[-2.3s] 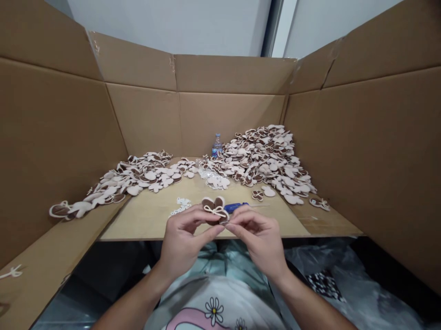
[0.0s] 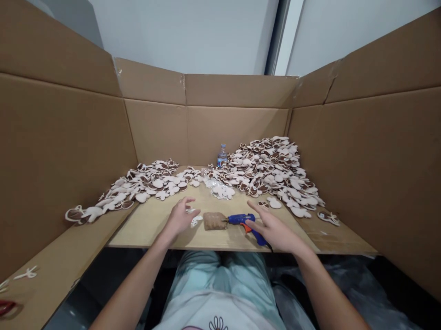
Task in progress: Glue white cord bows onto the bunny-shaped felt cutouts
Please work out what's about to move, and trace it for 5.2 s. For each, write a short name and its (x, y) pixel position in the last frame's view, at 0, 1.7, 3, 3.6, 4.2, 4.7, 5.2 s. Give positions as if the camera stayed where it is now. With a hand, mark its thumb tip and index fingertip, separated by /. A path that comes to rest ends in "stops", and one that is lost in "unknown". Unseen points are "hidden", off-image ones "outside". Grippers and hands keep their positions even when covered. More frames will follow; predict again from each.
blue hot glue gun: (247, 222) (247, 218) (240, 204) (241, 204) (243, 203) (245, 202) (244, 219)
brown felt bunny cutout: hidden hidden (209, 204) (208, 204) (207, 204) (207, 203) (200, 199)
right hand: (246, 218)/(245, 199) (253, 231)/(255, 232) (245, 215)/(249, 218) (248, 215)/(251, 218) (249, 213)/(253, 218) (252, 211)/(254, 214) (245, 221)/(253, 225)

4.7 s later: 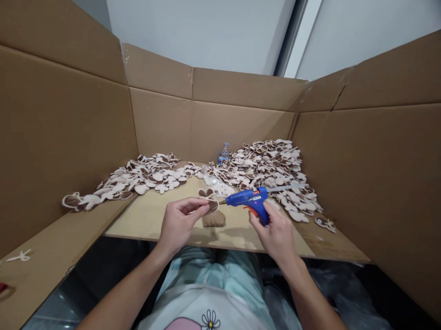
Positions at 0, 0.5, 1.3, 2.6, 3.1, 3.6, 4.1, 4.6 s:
blue hot glue gun: (252, 201) (245, 218) (238, 218) stops
brown felt bunny cutout: (209, 200) (202, 195) (190, 191) (205, 199) (216, 206) (219, 207) (221, 210) (223, 213)
left hand: (210, 207)/(210, 204) (204, 201)/(203, 198) (194, 196)/(192, 193) (206, 205)/(205, 203) (217, 212)/(217, 210) (226, 223)/(222, 214) (226, 224)/(223, 220) (228, 227)/(225, 226)
right hand: (253, 211)/(255, 214) (243, 221)/(251, 225) (185, 244)/(189, 238) (227, 213)/(232, 211) (236, 212)/(246, 207) (232, 223)/(243, 220) (232, 224)/(246, 224) (231, 227)/(245, 227)

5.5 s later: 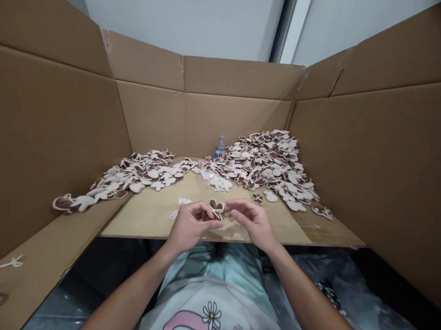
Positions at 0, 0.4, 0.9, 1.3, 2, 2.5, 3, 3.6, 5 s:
blue hot glue gun: (234, 212) (234, 212) (234, 212) (234, 212) (234, 212) (234, 212) (243, 210) (248, 190) (238, 200)
brown felt bunny cutout: (217, 210) (221, 221) hidden hidden hidden hidden hidden hidden hidden
brown felt bunny cutout: hidden hidden hidden hidden hidden hidden (171, 179) (182, 183) (202, 203)
left hand: (224, 224)/(213, 220) (226, 232)/(226, 230) (206, 203)/(204, 198) (215, 234)/(217, 204) (205, 195)/(204, 199) (175, 165)/(175, 164) (177, 185)/(176, 179) (187, 181)/(183, 177) (209, 211)/(212, 203)
right hand: (231, 212)/(227, 205) (223, 221)/(224, 222) (225, 201)/(219, 187) (204, 243)/(197, 235) (213, 245)/(209, 241) (255, 218)/(261, 223) (250, 220)/(253, 224) (250, 205)/(247, 203) (241, 211)/(247, 215)

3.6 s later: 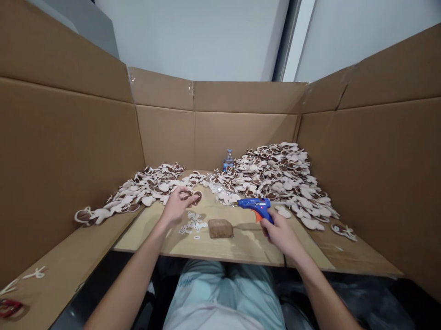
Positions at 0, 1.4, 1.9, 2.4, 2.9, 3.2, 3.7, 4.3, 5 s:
blue hot glue gun: (258, 207) (250, 217) (250, 217) (250, 217) (252, 215) (258, 215) (250, 231) stops
brown felt bunny cutout: (192, 197) (212, 218) (212, 219) (212, 220) (212, 220) (209, 218) (198, 209) (197, 208) (211, 219)
left hand: (198, 195)/(193, 191) (220, 227)/(223, 218) (219, 229)/(222, 219) (218, 229)/(222, 219) (217, 229)/(221, 220) (214, 226)/(217, 218) (203, 216)/(202, 209) (199, 212)/(202, 207) (212, 222)/(217, 219)
right hand: (262, 221)/(258, 219) (253, 227)/(259, 232) (254, 227)/(259, 231) (255, 226)/(258, 228) (257, 225)/(259, 222) (260, 226)/(263, 228) (246, 232)/(253, 229) (197, 258)/(193, 260) (235, 256)/(230, 255)

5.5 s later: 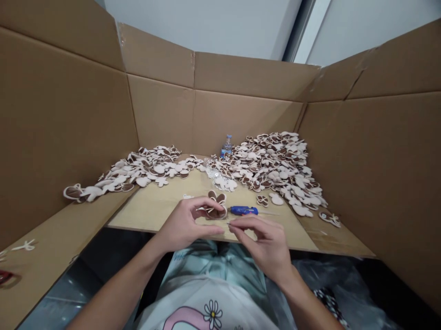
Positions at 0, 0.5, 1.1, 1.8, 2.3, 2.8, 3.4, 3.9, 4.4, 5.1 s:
blue hot glue gun: (247, 211) (247, 211) (247, 211) (247, 211) (247, 211) (247, 211) (250, 212) (252, 195) (251, 191) (248, 195)
brown felt bunny cutout: (217, 205) (221, 208) (222, 214) (217, 224) (227, 251) hidden hidden hidden hidden hidden
brown felt bunny cutout: hidden hidden hidden hidden hidden hidden (183, 170) (183, 170) (207, 188) (209, 192)
left hand: (226, 231)/(225, 212) (227, 226)/(229, 219) (228, 227)/(228, 226) (230, 242)/(221, 233) (215, 243)/(222, 228) (183, 188)/(184, 190) (185, 173)/(185, 168) (190, 168)/(190, 168) (211, 196)/(213, 189) (212, 203)/(215, 192)
right hand: (234, 229)/(231, 227) (235, 227)/(227, 222) (229, 228)/(235, 222) (228, 226)/(223, 221) (230, 238)/(232, 240) (255, 209)/(257, 220) (255, 222)/(253, 223) (254, 206)/(251, 201) (247, 206)/(248, 200) (246, 208)/(247, 209)

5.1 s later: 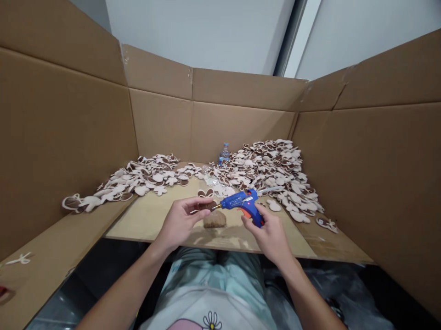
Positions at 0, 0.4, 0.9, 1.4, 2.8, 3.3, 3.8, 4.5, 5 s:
blue hot glue gun: (245, 203) (245, 202) (246, 202) (248, 202) (242, 222) stops
brown felt bunny cutout: (207, 200) (207, 199) (207, 199) (207, 199) (194, 191) (191, 192) (198, 197) (218, 212) (222, 216)
left hand: (210, 211)/(213, 200) (211, 211)/(214, 201) (211, 211)/(214, 200) (211, 211)/(213, 200) (199, 201)/(199, 190) (195, 200)/(197, 190) (202, 208)/(204, 197) (226, 232)/(227, 216) (228, 231)/(231, 222)
right hand: (244, 215)/(245, 216) (245, 214)/(245, 215) (246, 214)/(246, 216) (247, 214)/(246, 213) (239, 225)/(245, 222) (188, 251)/(186, 239) (211, 238)/(206, 238) (235, 231)/(234, 229) (237, 233)/(230, 232)

